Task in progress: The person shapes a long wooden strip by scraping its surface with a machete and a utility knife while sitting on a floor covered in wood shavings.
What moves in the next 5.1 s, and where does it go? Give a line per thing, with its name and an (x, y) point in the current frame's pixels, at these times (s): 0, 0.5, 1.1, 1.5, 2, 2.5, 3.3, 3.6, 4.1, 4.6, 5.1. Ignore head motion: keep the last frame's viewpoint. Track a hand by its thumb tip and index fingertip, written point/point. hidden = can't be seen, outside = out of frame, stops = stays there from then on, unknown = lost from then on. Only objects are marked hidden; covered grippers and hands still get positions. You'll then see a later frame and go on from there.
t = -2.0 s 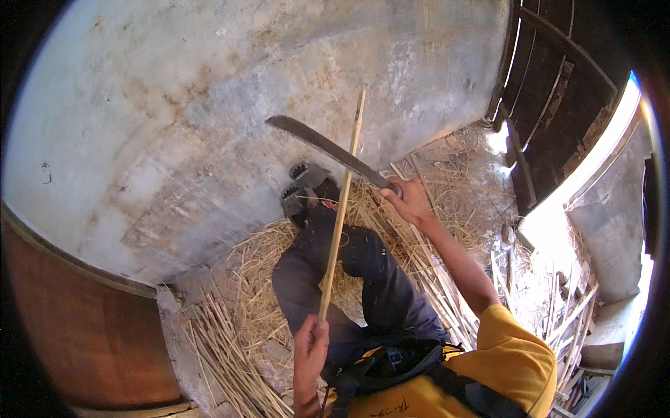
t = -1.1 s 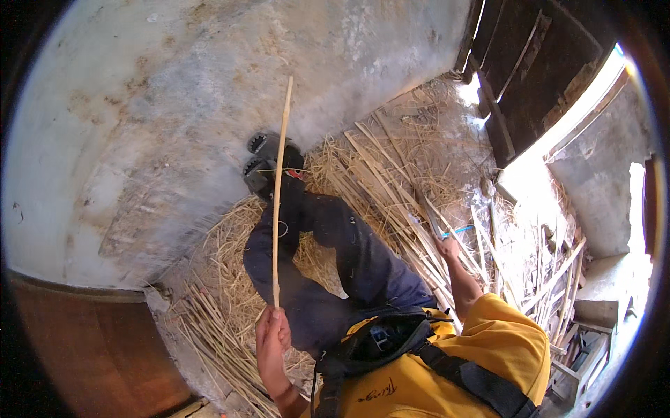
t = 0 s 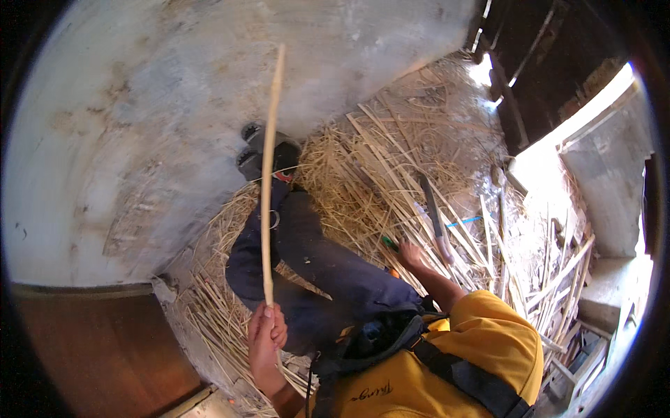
long pale wooden strip: (266, 188) (288, 176) (288, 156) (287, 153) (286, 149) (288, 150) (287, 162) (283, 164) (300, 176) (275, 196) (295, 179)
green utility knife: (389, 242) (403, 226) (332, 239) (313, 261) (309, 264) (308, 262) (307, 236) (305, 223) (324, 156) (398, 68) (345, 164)
left hand: (266, 305)/(276, 311) (276, 299)/(299, 310) (281, 290)/(302, 300) (282, 291)/(305, 297) (284, 294)/(306, 294) (286, 298)/(307, 302) (289, 304)/(306, 314) (292, 309)/(305, 320) (300, 317)/(313, 327) (283, 320)/(298, 330) (285, 305)/(303, 318)
right hand: (394, 252)/(402, 243) (400, 229)/(402, 226) (342, 244)/(346, 225) (322, 270)/(310, 247) (321, 269)/(306, 250) (323, 267)/(306, 247) (318, 242)/(304, 219) (316, 229)/(303, 206) (330, 163)/(326, 138) (401, 74)/(408, 73) (329, 170)/(324, 170)

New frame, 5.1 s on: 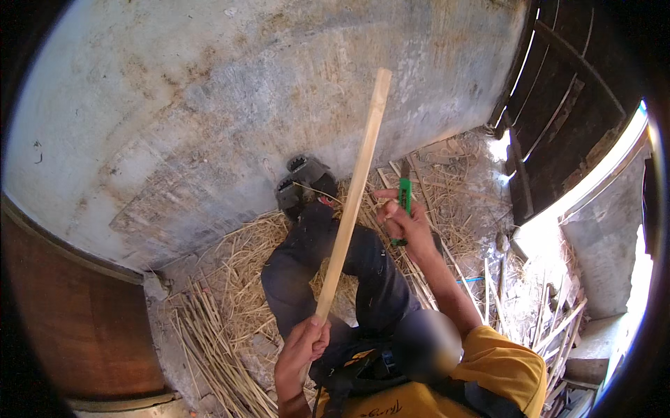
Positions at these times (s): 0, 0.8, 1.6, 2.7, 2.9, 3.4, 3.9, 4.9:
long pale wooden strip: (354, 204) (368, 233) (377, 235) (412, 196) (407, 194) (370, 185) (367, 186) (346, 196)
green utility knife: (404, 199) (406, 212) (409, 217) (434, 203) (432, 196) (382, 266) (374, 276) (363, 263)
left hand: (315, 315)/(327, 332) outside/(493, 407) outside/(522, 410) (393, 293)/(374, 258) (354, 299)/(345, 290) (341, 295)/(347, 300) (348, 294)/(350, 289) (336, 309)/(333, 306)
right hand: (391, 200)/(382, 201) (380, 218)/(383, 218) (382, 224)/(387, 227) (405, 205)/(407, 203) (405, 198)/(404, 190) (380, 274)/(377, 255) (370, 287)/(372, 266) (362, 273)/(364, 252)

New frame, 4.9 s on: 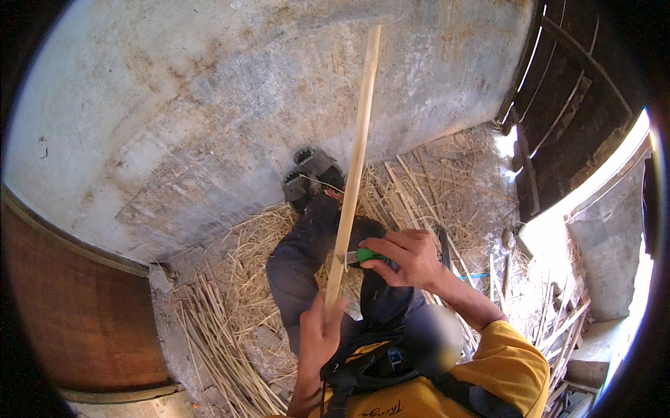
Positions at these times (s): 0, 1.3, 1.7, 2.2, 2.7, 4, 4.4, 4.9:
long pale wooden strip: (353, 188) (348, 216) (373, 219) (358, 235) (359, 243) (357, 237) (361, 213) (364, 211)
green utility knife: (368, 255) (429, 159) (424, 167) (405, 204) (408, 210) (414, 209) (380, 255) (373, 261)
left hand: (341, 302)/(337, 298) (328, 324)/(321, 331) (329, 326)/(320, 328) (348, 275)/(341, 261) (347, 272)/(360, 283) (348, 306)/(352, 317) (349, 293)/(355, 302) (342, 276)/(353, 282)
right hand: (367, 265)/(369, 244) (420, 148)/(409, 150) (401, 163)/(403, 158) (371, 212)/(375, 202) (377, 225)/(371, 217) (398, 219)/(395, 203) (373, 268)/(374, 246) (371, 271)/(366, 244)

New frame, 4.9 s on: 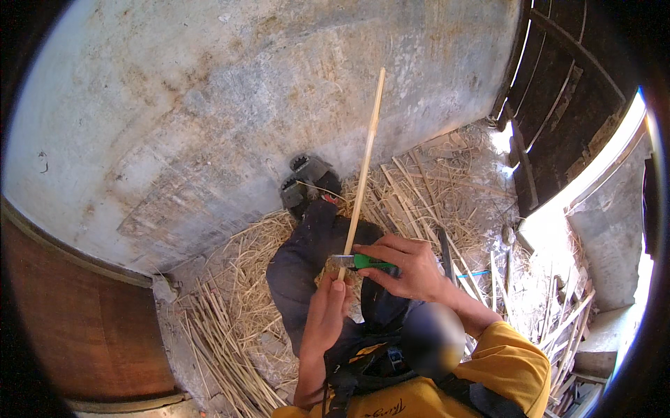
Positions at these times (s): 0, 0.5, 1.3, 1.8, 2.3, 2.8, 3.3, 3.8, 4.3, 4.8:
long pale wooden strip: (356, 214) (351, 209) (358, 209) (359, 211) (356, 211) (349, 223) (342, 234) (334, 242) (354, 263) (336, 227)
green utility knife: (366, 262) (359, 266) (373, 268) (373, 270) (370, 265) (373, 251) (364, 236) (356, 222) (414, 236) (446, 273)
left hand: (337, 279)/(349, 284) (343, 277)/(340, 274) (349, 279)/(341, 277) (349, 282)/(341, 280) (348, 284)/(339, 284) (344, 300)/(333, 297) (337, 311)/(328, 311) (333, 320)/(326, 324) (343, 306)/(332, 311) (331, 292)/(321, 296)
right hand: (365, 273)/(359, 247) (366, 274)/(366, 263) (368, 278)/(370, 272) (370, 274)/(371, 269) (368, 272)/(370, 266) (370, 258)/(372, 250) (369, 241)/(371, 233) (364, 225)/(365, 215) (398, 238)/(403, 222) (436, 279)/(442, 274)

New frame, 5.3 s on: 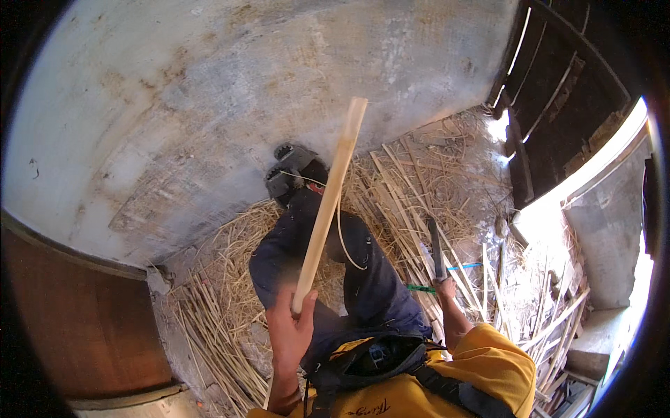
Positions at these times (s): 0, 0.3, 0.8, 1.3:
long pale wooden strip: (326, 214) (323, 219) (313, 222) (295, 214)
machete: (438, 256) (436, 254) (442, 242) (445, 240)
left hand: (312, 290)/(303, 292) (311, 295)/(302, 297) (306, 298)/(299, 299) (293, 281)/(294, 284)
right hand: (435, 280)/(446, 280) (429, 282)/(440, 283) (443, 256)/(448, 267) (453, 252)/(452, 260)

